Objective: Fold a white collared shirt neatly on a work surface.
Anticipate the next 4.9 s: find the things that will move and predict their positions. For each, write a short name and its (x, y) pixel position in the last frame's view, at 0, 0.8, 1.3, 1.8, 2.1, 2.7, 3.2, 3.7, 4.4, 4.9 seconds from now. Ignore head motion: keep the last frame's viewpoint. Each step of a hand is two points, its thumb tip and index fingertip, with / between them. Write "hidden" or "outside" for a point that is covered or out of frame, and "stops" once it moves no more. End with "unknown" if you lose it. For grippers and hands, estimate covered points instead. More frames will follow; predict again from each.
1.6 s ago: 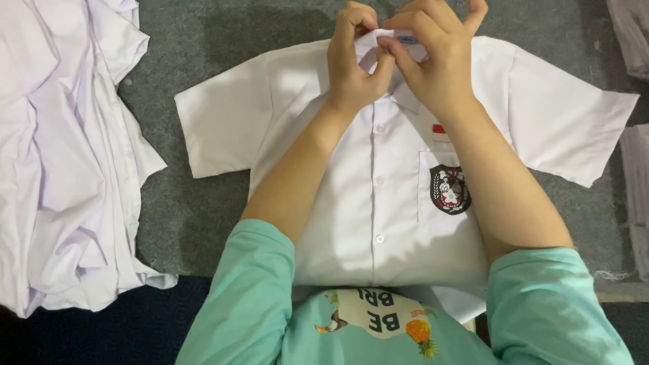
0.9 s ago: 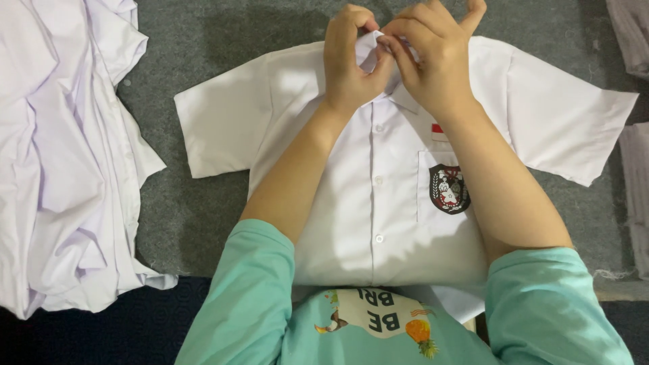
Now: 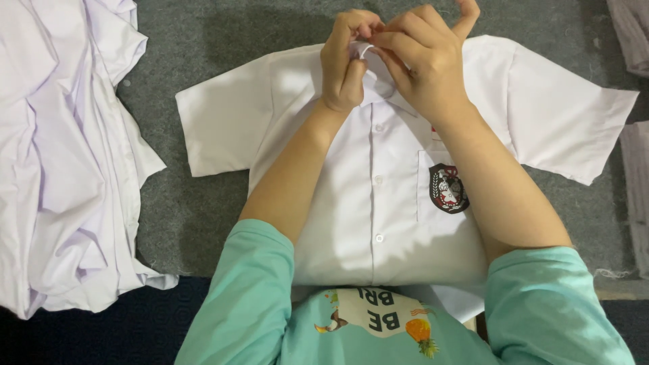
left hand: (361, 62)/(367, 41) (362, 18)/(365, 17) (359, 15)/outside (351, 14)/(358, 1) (352, 10)/(346, 28) (362, 6)/(362, 9) (350, 6)/(328, 36) (355, 24)/(343, 32) (373, 9)/(355, 27) (328, 24)/(325, 39)
right hand: (375, 38)/(374, 45) (410, 14)/(418, 5) (426, 8)/(426, 6) (443, 16)/(432, 11) (429, 8)/(427, 13) (431, 9)/(437, 11) (435, 7)/(431, 17) (429, 10)/(431, 27) (424, 9)/(441, 10) (446, 35)/(443, 45)

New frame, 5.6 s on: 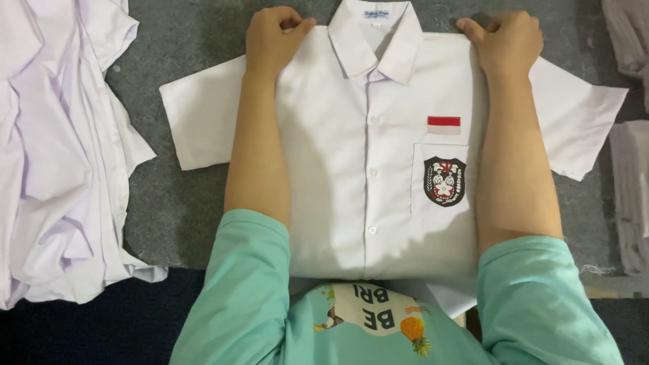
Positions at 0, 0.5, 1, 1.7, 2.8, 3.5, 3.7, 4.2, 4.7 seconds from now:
white collared shirt with badge: (372, 173) (374, 164) (355, 168) (367, 188) (370, 193) (371, 183) stops
left hand: (313, 20)/(300, 35) (279, 41)/(255, 48) (205, 91)/(174, 61) (235, 235)/(226, 249) (243, 265)/(238, 280) (183, 145)/(154, 123) (174, 152)/(127, 124) (190, 161)/(148, 124) (186, 165)/(159, 138)
right hand: (458, 20)/(488, 46) (512, 30)/(537, 50) (549, 79)/(590, 46) (503, 230)/(510, 240) (506, 265)/(520, 255) (512, 249)/(520, 242) (512, 247)/(521, 240) stops

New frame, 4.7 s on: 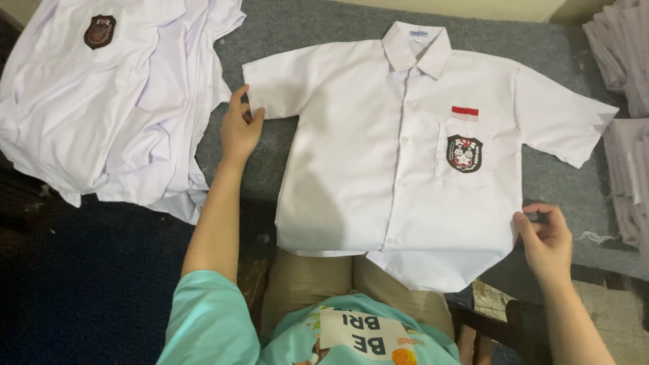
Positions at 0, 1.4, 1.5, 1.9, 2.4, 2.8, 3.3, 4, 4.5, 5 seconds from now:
left hand: (260, 112)/(247, 88) (264, 79)/(247, 62) (274, 77)/(255, 59) (325, 83)/(317, 61) (325, 70)/(316, 59) (330, 76)/(317, 58) stops
right hand: (520, 216)/(526, 213) (521, 218)/(529, 215) (521, 218)/(527, 216) (521, 217)/(527, 216) (537, 150)/(537, 149) (519, 80)/(524, 77) (507, 92)/(514, 82) (544, 86)/(570, 76) (555, 95)/(575, 90) (482, 98)/(498, 67)

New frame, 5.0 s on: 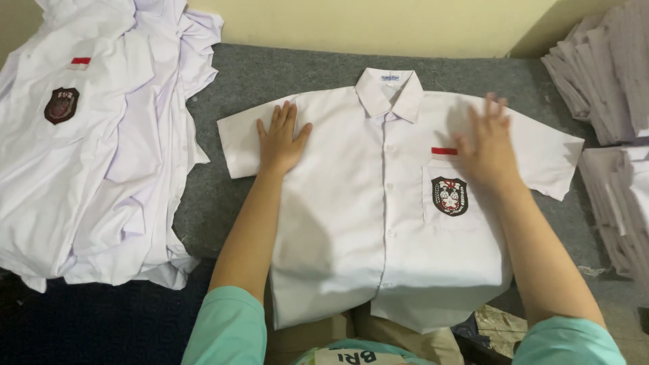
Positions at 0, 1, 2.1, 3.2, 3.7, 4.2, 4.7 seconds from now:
left hand: (310, 125)/(294, 108) (361, 132)/(354, 111) (359, 228)/(355, 194) (302, 237)/(291, 207) (291, 229)/(275, 207) (282, 221)/(266, 202) (275, 222)/(263, 200)
right hand: (461, 137)/(472, 106) (408, 138)/(410, 121) (402, 243)/(403, 205) (415, 209)/(419, 209) (576, 230)/(579, 212) (494, 230)/(516, 244) (506, 226)/(522, 219)

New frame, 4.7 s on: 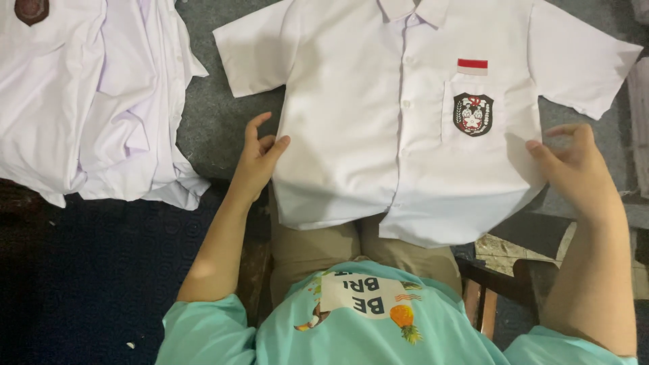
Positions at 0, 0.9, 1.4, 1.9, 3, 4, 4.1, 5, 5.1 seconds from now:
white collared shirt with badge: (406, 109) (413, 118) (363, 108) (335, 115) (393, 52) (410, 67) (411, 68) stops
left hand: (284, 138)/(270, 115) (316, 26)/(296, 10) (227, 19)/(215, 19) (186, 33)/(181, 1) unknown
right hand: (534, 144)/(553, 137) (528, 209)/(547, 204) (507, 205)/(506, 201) (496, 206)/(502, 219) outside (598, 164)/(611, 163) (583, 173)/(603, 165) (407, 144)/(420, 115) (372, 136)/(383, 104)

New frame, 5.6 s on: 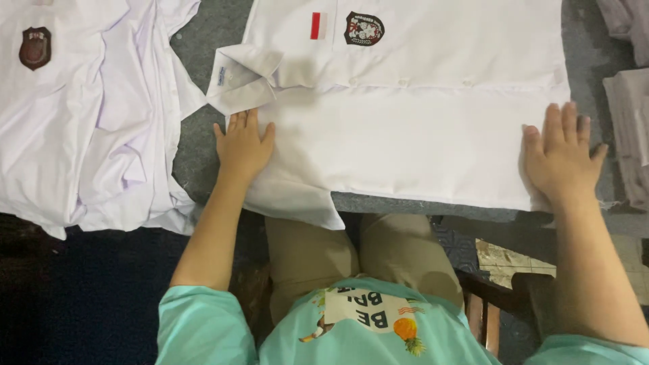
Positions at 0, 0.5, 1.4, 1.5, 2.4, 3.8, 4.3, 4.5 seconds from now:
left hand: (270, 125)/(253, 106) outside outside outside outside (362, 26)/(333, 4) (346, 21)/(319, 1) (343, 39)/(331, 23)
right hand: (529, 124)/(552, 104) (536, 3)/(547, 3) outside outside outside (447, 18)/outside (504, 5)/outside (503, 6)/outside

